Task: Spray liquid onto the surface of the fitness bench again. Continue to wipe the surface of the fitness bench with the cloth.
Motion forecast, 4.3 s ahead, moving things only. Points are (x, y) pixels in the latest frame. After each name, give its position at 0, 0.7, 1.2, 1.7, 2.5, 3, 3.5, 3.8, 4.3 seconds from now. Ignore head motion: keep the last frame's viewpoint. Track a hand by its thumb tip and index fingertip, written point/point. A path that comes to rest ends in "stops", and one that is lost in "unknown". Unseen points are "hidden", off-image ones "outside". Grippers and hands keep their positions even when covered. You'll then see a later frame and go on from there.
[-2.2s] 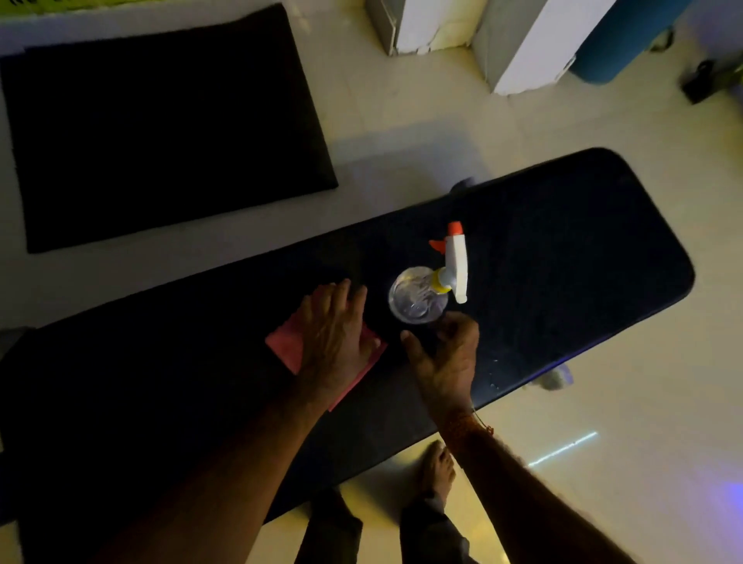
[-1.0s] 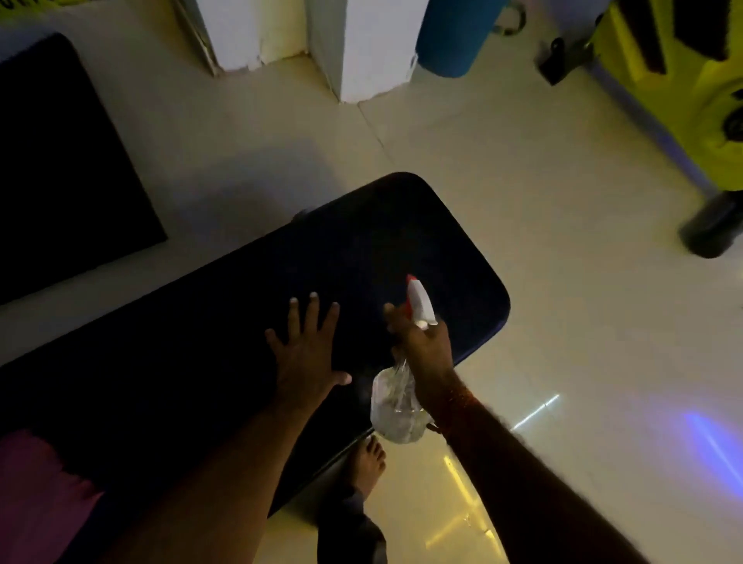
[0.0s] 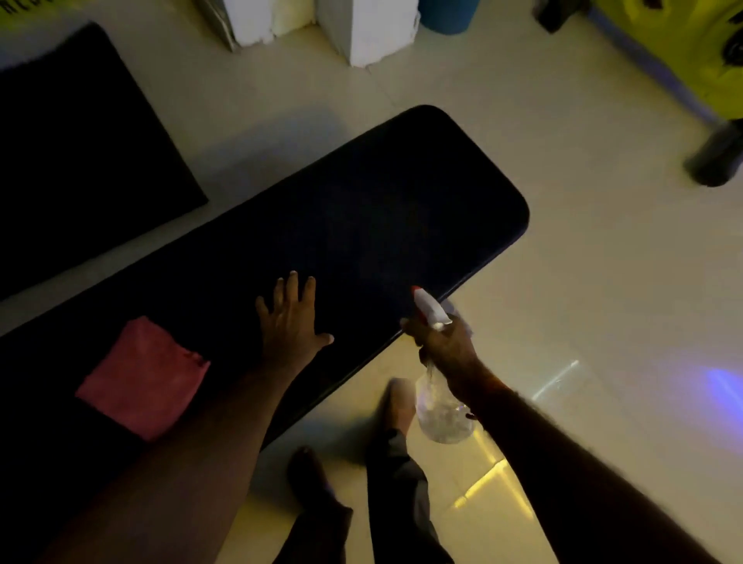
clear spray bottle with white and orange trigger: (440, 378) (410, 359) (295, 285) (229, 293) (111, 365) (108, 370) (108, 370) (108, 370) hidden
pink cloth: (143, 378) (143, 378) (151, 366) (169, 364) (100, 453) (246, 386) (314, 257) (377, 211) (417, 157)
left hand: (334, 337)/(310, 275) (277, 375)/(231, 324) (173, 359)/(115, 364) (106, 389)/(110, 402) (1, 484)/outside (189, 383)/(184, 376) (270, 247)/(264, 239) (363, 203)/(347, 174) (422, 197)/(380, 135)
right hand: (403, 318)/(415, 289) (339, 349)/(326, 312) (232, 270)/(227, 253) (149, 277)/(159, 262) (59, 407)/(65, 341) (216, 352)/(227, 336) (311, 214)/(323, 218) (390, 175)/(384, 159) (409, 146)/(418, 112)

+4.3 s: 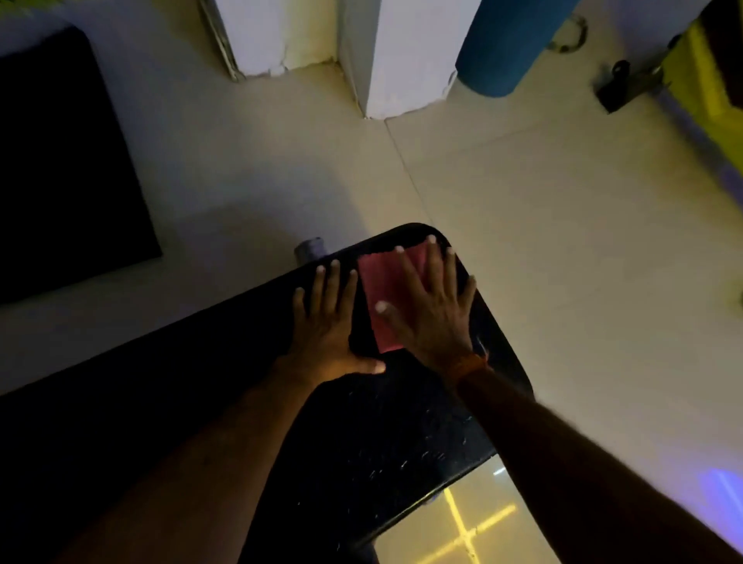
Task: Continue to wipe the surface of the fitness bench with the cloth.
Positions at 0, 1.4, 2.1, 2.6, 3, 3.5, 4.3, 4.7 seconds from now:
pink cloth: (398, 293) (427, 299) (485, 332) (495, 381) (509, 410) (428, 433) (391, 338) (342, 309)
left hand: (386, 368)/(348, 268) (392, 374)/(349, 270) (412, 440)/(406, 329) (411, 445)/(402, 342) (408, 466)/(400, 362) (387, 490)/(385, 384) (318, 453)/(284, 346) (304, 434)/(252, 332)
right hand: (379, 300)/(404, 249) (422, 311)/(426, 275) (478, 337)/(498, 308) (493, 397)/(509, 362) (490, 418)/(520, 394) (411, 460)/(428, 416) (382, 342)/(396, 305) (330, 323)/(337, 281)

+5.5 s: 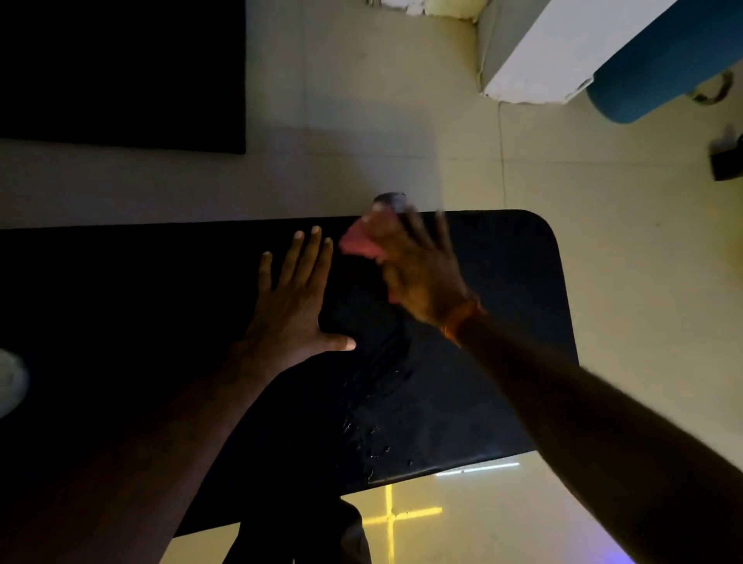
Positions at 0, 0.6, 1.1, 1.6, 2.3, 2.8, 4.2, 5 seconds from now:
pink cloth: (374, 240) (422, 244) (444, 237) (419, 236) (390, 283) (379, 380) (316, 335) (214, 278)
left hand: (354, 349)/(321, 241) (377, 345)/(346, 244) (378, 346)/(345, 242) (369, 346)/(343, 246) (345, 400)/(317, 287) (325, 470)/(313, 347) (249, 423)/(210, 319) (220, 377)/(156, 270)
right hand: (387, 258)/(374, 217) (431, 265)/(436, 221) (431, 249)/(442, 213) (398, 244)/(413, 208) (383, 304)/(385, 260) (375, 407)/(373, 364) (302, 351)/(320, 309) (219, 305)/(200, 261)

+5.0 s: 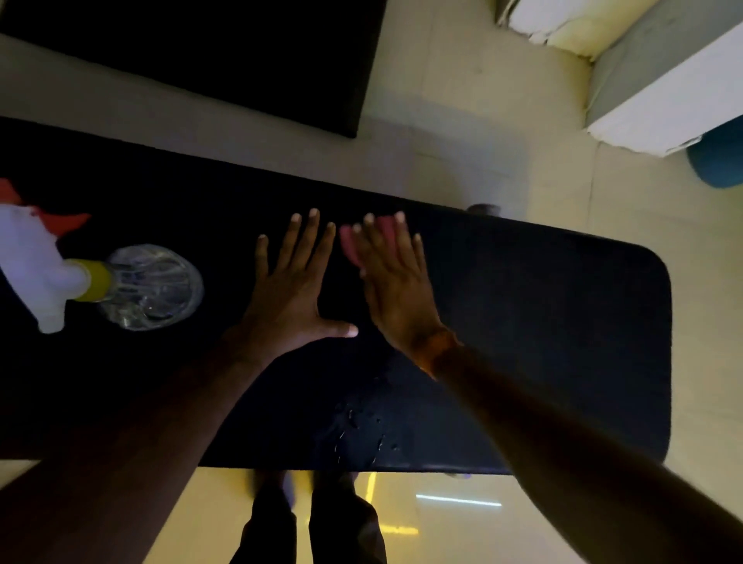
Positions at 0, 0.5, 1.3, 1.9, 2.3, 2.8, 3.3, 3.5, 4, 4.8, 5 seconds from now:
pink cloth: (371, 243) (399, 201) (290, 229) (262, 285) (267, 335) (285, 344) (284, 408) (284, 423) (334, 399) (403, 351) (328, 340)
left hand: (357, 333)/(325, 224) (347, 335)/(287, 235) (322, 360)/(255, 264) (281, 408)/(222, 316) (264, 441)/(212, 337) (258, 461)/(218, 350) (256, 447)/(220, 352) (247, 420)/(221, 350) (244, 411)/(229, 351) (274, 407)/(266, 343) (273, 412)/(256, 332)
right hand: (370, 268)/(362, 225) (392, 215)/(400, 179) (296, 253)/(278, 213) (268, 309)/(246, 268) (276, 356)/(253, 319) (282, 366)/(281, 323) (293, 429)/(278, 392) (279, 447)/(275, 408) (333, 417)/(339, 376) (385, 355)/(410, 326) (323, 361)/(324, 321)

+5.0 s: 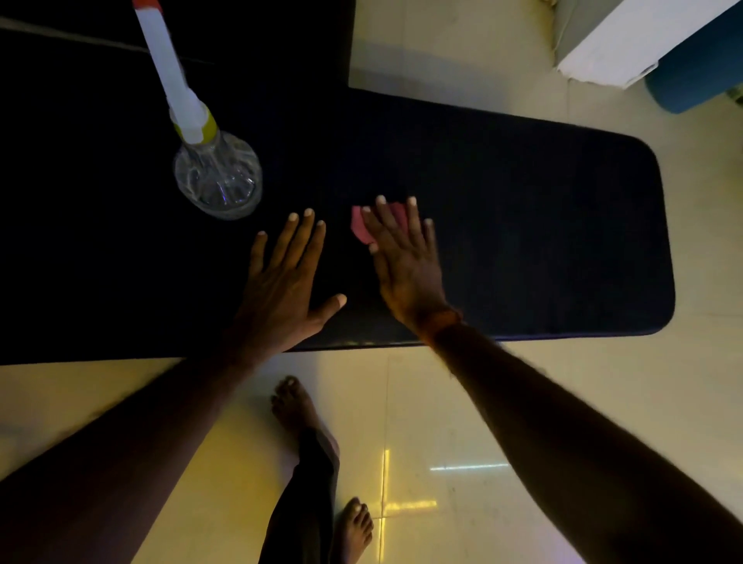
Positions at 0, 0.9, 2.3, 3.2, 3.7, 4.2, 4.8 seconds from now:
pink cloth: (381, 226) (391, 298) (397, 286) (340, 259) (288, 304) (334, 264) (315, 221)
left hand: (343, 291)/(316, 223) (345, 284)/(330, 244) (334, 338)/(306, 241) (248, 317)/(230, 255) (233, 320)/(210, 260) (254, 312)/(221, 247) (259, 180)/(193, 126)
right hand: (379, 245)/(375, 209) (404, 280)/(429, 243) (371, 308)/(357, 269) (303, 255)/(312, 211) (265, 336)/(239, 296) (331, 284)/(329, 238) (325, 209)/(308, 184)

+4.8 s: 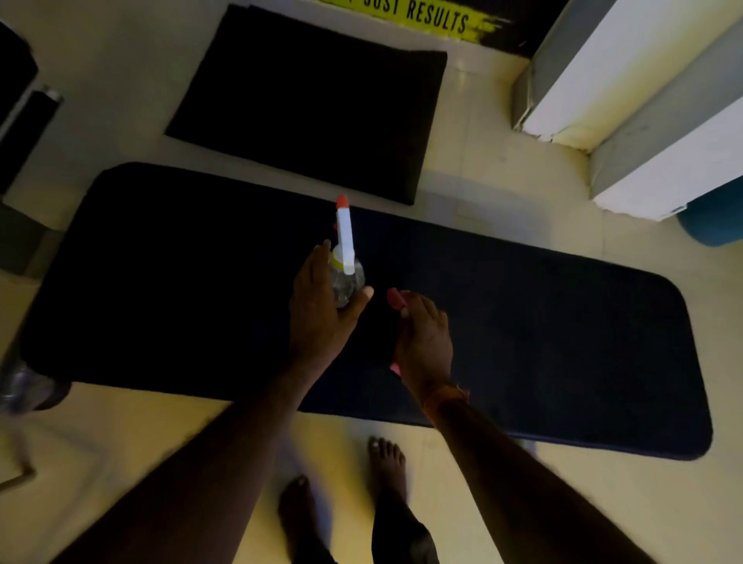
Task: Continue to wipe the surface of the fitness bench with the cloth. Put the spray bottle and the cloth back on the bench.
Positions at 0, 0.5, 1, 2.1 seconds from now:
clear spray bottle with white and orange trigger: (345, 265) (324, 275) hidden hidden
pink cloth: (398, 320) (400, 283) (69, 467) hidden
left hand: (370, 291)/(333, 253) (338, 274)/(337, 274) unknown
right hand: (407, 313)/(396, 293) (424, 299)/(410, 276) (90, 420)/(93, 383) unknown

